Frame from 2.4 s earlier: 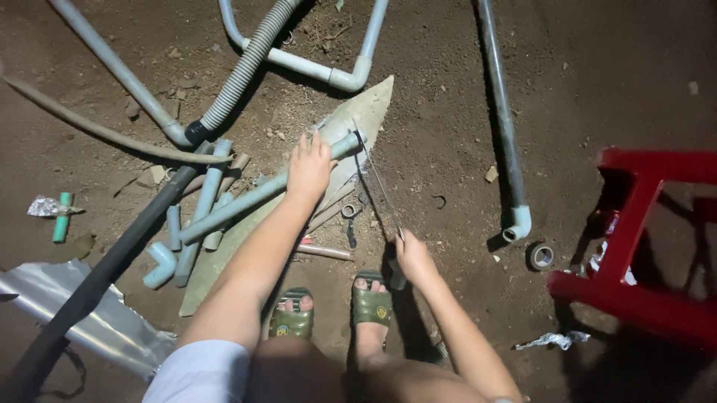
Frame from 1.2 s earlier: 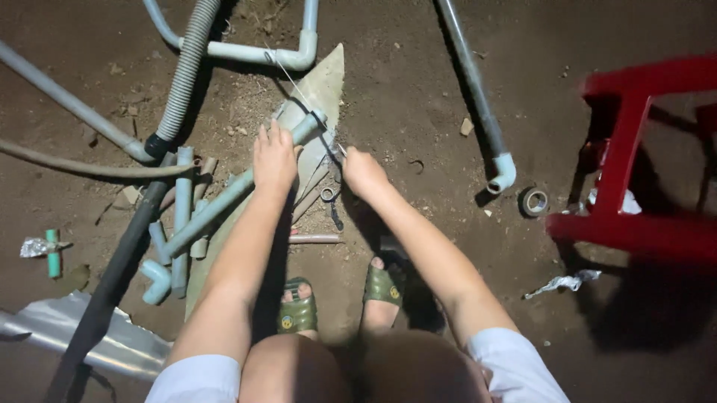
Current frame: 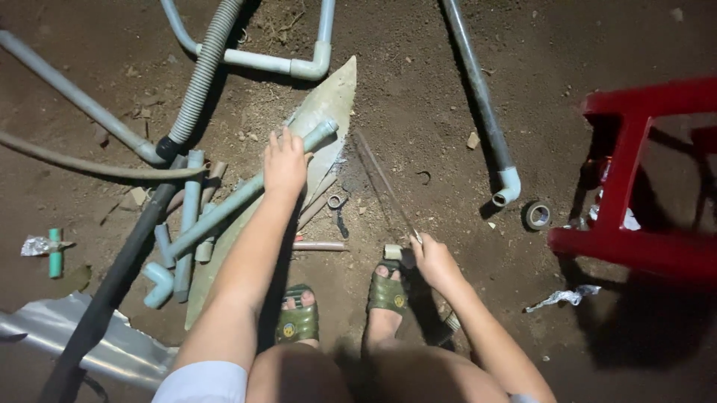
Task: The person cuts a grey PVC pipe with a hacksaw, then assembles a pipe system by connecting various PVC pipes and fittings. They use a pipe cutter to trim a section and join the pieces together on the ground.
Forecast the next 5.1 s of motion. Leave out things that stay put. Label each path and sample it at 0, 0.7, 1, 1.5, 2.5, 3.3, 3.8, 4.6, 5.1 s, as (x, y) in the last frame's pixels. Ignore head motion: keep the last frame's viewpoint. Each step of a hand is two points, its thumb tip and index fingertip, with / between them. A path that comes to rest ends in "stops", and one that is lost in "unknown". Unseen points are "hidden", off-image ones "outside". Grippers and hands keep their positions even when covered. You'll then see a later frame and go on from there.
hacksaw blade: (387, 185) (389, 176) (394, 177) (391, 182) (415, 160) stops
grey-green PVC pipe: (252, 189) (236, 178) (227, 198) (203, 220) (190, 239) (192, 243) (193, 240) stops
long grey pipe with blue elbow: (479, 90) (479, 90) (479, 90) (479, 90) (479, 90) (443, 71) (381, 84) (393, 16) (403, 20)
grey corrugated hose with attached pipe: (202, 73) (202, 73) (202, 73) (202, 73) (202, 73) (202, 73) (202, 73) (202, 73) (135, 55)
left hand: (310, 156)/(293, 139) (260, 173)/(241, 160) (254, 187)/(239, 169) (229, 213)/(216, 201) (204, 235)/(187, 233) (196, 242)/(187, 230) (201, 230)/(190, 231) (202, 91)/(166, 33) (123, 73)/(134, 56)
right hand: (413, 242)/(415, 244) (414, 245)/(414, 248) (417, 249)/(416, 249) (421, 252)/(421, 249) (454, 216)/(472, 204) (468, 194)/(455, 193) (391, 214)/(389, 219) (432, 199)/(419, 205) (451, 186)/(437, 195)

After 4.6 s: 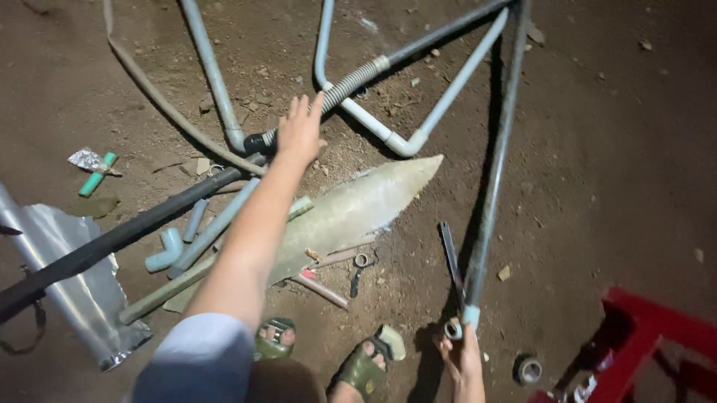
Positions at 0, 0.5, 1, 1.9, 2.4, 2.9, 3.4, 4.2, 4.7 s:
long grey pipe with blue elbow: (501, 151) (508, 158) (528, 207) (529, 231) (537, 214) (539, 234) (545, 260) (568, 265) (561, 267)
straight dark grey pipe: (448, 30) (457, 44) (349, 192) (422, 162) (411, 172) (295, 199) (307, 265) (368, 341) (365, 330)
grey corrugated hose with attached pipe: (327, 101) (299, 107) (105, 246) (216, 214) (229, 210) hidden hidden (175, 284) (172, 280)
left hand: (319, 143)/(318, 90) (278, 114)/(293, 104) (76, 243)/(89, 228) (357, 193)/(358, 153) (414, 185)/(409, 153) (296, 192)/(286, 188) (332, 253)/(321, 245) (345, 317)/(360, 313) (341, 308)/(356, 304)
right hand: (469, 321)/(454, 321) (493, 318)/(475, 320) (512, 340)/(493, 346) (512, 345)/(500, 341) (504, 344)/(497, 344) (510, 350)/(498, 347) (518, 367)/(499, 367) (528, 372)/(521, 366) (523, 369)/(515, 364)

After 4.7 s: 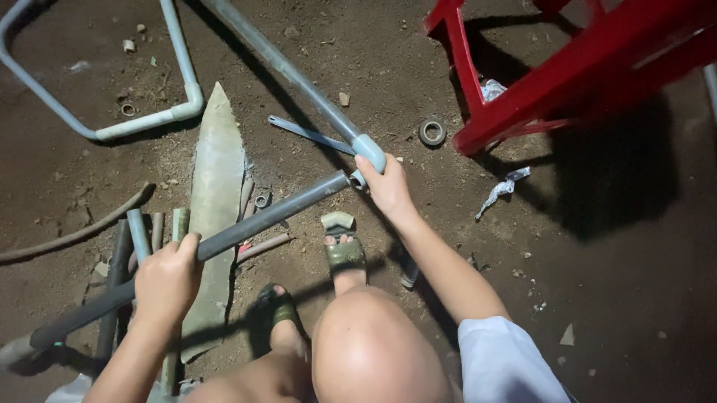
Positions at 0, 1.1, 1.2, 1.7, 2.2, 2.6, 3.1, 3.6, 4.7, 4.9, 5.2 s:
long grey pipe with blue elbow: (286, 69) (307, 81) (308, 85) (315, 81) (331, 82) stops
straight dark grey pipe: (207, 249) (205, 258) (201, 261) (189, 260) (207, 244) (253, 231) (260, 204) (269, 205) (264, 212) stops
grey corrugated hose with attached pipe: (13, 351) hidden hidden outside outside (35, 368) (53, 330) (53, 314) (87, 309) stops
PVC valve with yellow handle: (167, 272) (167, 272) (167, 272) (167, 272) (167, 272) (167, 272) (167, 272) (181, 269) (155, 331) (234, 279) (300, 250)
left hand: (193, 254)/(194, 241) (212, 248)/(212, 249) (213, 247)/(212, 246) (208, 244)/(210, 240) (207, 235)/(208, 243) (238, 262)/(228, 239) (153, 353)/(155, 348) (186, 277)/(178, 284) (159, 348)/(151, 357) (234, 298)/(228, 299) (299, 279)/(290, 268)
right hand: (357, 156)/(370, 159) (356, 143)/(372, 147) (355, 143)/(371, 147) (394, 151)/(405, 155) (371, 195)/(377, 198) (332, 170)/(313, 179) (330, 158)/(319, 169) (337, 164)/(341, 174) (321, 208)/(318, 217) (291, 262)/(288, 253) (309, 232)/(302, 233)

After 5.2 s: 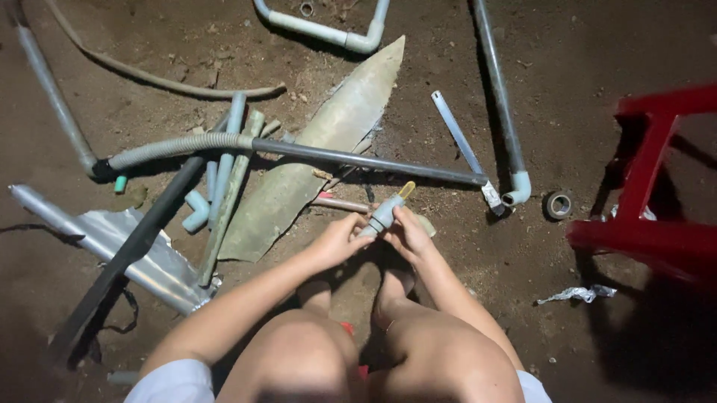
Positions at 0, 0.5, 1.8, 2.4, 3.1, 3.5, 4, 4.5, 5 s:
straight dark grey pipe: (367, 162) (367, 162) (360, 200) (360, 201) (368, 202) (361, 201) (360, 203) (357, 201) (378, 196)
grey corrugated hose with attached pipe: (179, 146) (179, 146) (169, 166) (169, 170) (167, 168) (163, 174) (166, 168) (156, 161) (175, 151)
PVC valve with yellow handle: (383, 216) (475, 212) (565, 236) (568, 237) (596, 238) (590, 235) (576, 231) (460, 238) (446, 238)
left hand: (370, 240)/(365, 225) (338, 216)/(330, 204) (332, 211)/(346, 187) (332, 211)/(348, 188) (333, 208)/(346, 186) (325, 208)/(335, 191) (322, 210)/(339, 187) (334, 207)/(343, 186) (368, 204)/(373, 190)
right hand: (397, 205)/(387, 202) (495, 202)/(485, 202) (600, 235)/(591, 223) (600, 235)/(594, 223) (623, 242)/(624, 226) (611, 232)/(611, 224) (576, 215)/(589, 211) (442, 238)/(465, 226) (404, 240)/(409, 209)

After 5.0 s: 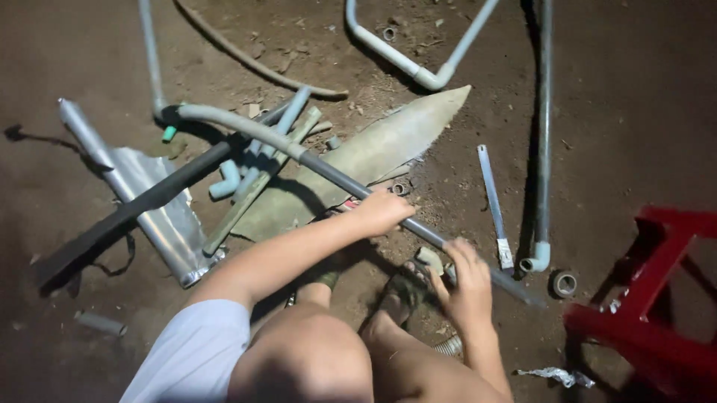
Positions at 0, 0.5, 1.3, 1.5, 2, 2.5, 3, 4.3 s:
straight dark grey pipe: (412, 224) (455, 246) (560, 228) (583, 244) (566, 252) (583, 263) (583, 248) (583, 248)
grey corrugated hose with attached pipe: (241, 124) (282, 130) (266, 151) (268, 151) (240, 131) (285, 147) (351, 152) (353, 179)
PVC valve with yellow handle: (450, 272) (450, 272) (450, 272) (450, 272) (450, 272) (450, 272) (471, 275) (464, 245)
left hand: (396, 229)/(406, 217) (354, 187)/(367, 169) (334, 177)/(327, 161) (326, 185)/(330, 164) (291, 140)/(285, 145) (316, 159)/(309, 149) (375, 175)/(383, 157) (402, 199)/(399, 204)
right hand: (430, 273)/(445, 245) (493, 278)/(503, 271) (627, 245)/(631, 242) (583, 257)/(594, 254) (556, 277)/(569, 275) (563, 277)/(575, 288) (465, 276)/(478, 266) (458, 259)/(463, 234)

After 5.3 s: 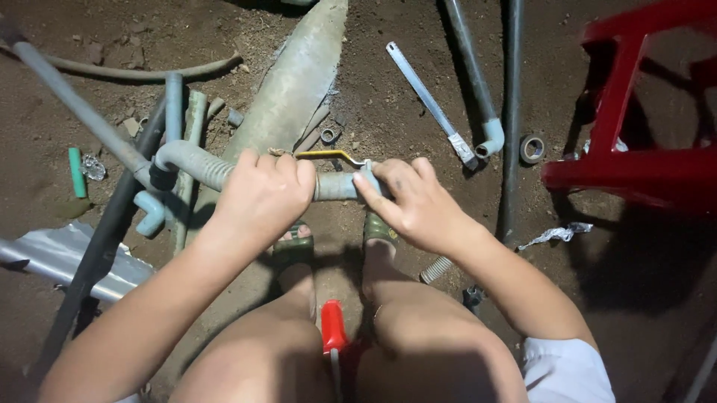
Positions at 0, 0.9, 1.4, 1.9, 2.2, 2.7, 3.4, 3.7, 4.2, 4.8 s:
grey corrugated hose with attached pipe: (218, 174) (224, 192) (214, 194) (219, 184) (226, 182) (252, 180) (264, 187) (279, 193) (248, 185) (256, 197)
PVC valve with yellow handle: (364, 185) (349, 206) (343, 215) (346, 203) (333, 198) (361, 182) (393, 167) (420, 174) (412, 176) (388, 195)
left hand: (293, 165)/(292, 172) (297, 193)/(296, 189) (300, 196)/(296, 191) (298, 176)/(295, 178) (291, 203)/(289, 184) (321, 198)/(326, 172) (341, 204)/(340, 184) (336, 212)/(339, 178) (316, 213)/(318, 180) (328, 210)/(325, 193)
right hand: (370, 194)/(352, 173) (362, 231)/(368, 195) (356, 242)/(356, 219) (355, 233)/(359, 197) (367, 244)/(371, 183) (345, 232)/(346, 153) (359, 188)/(363, 155) (390, 180)/(405, 149) (385, 195)/(397, 157) (377, 213)/(379, 193)

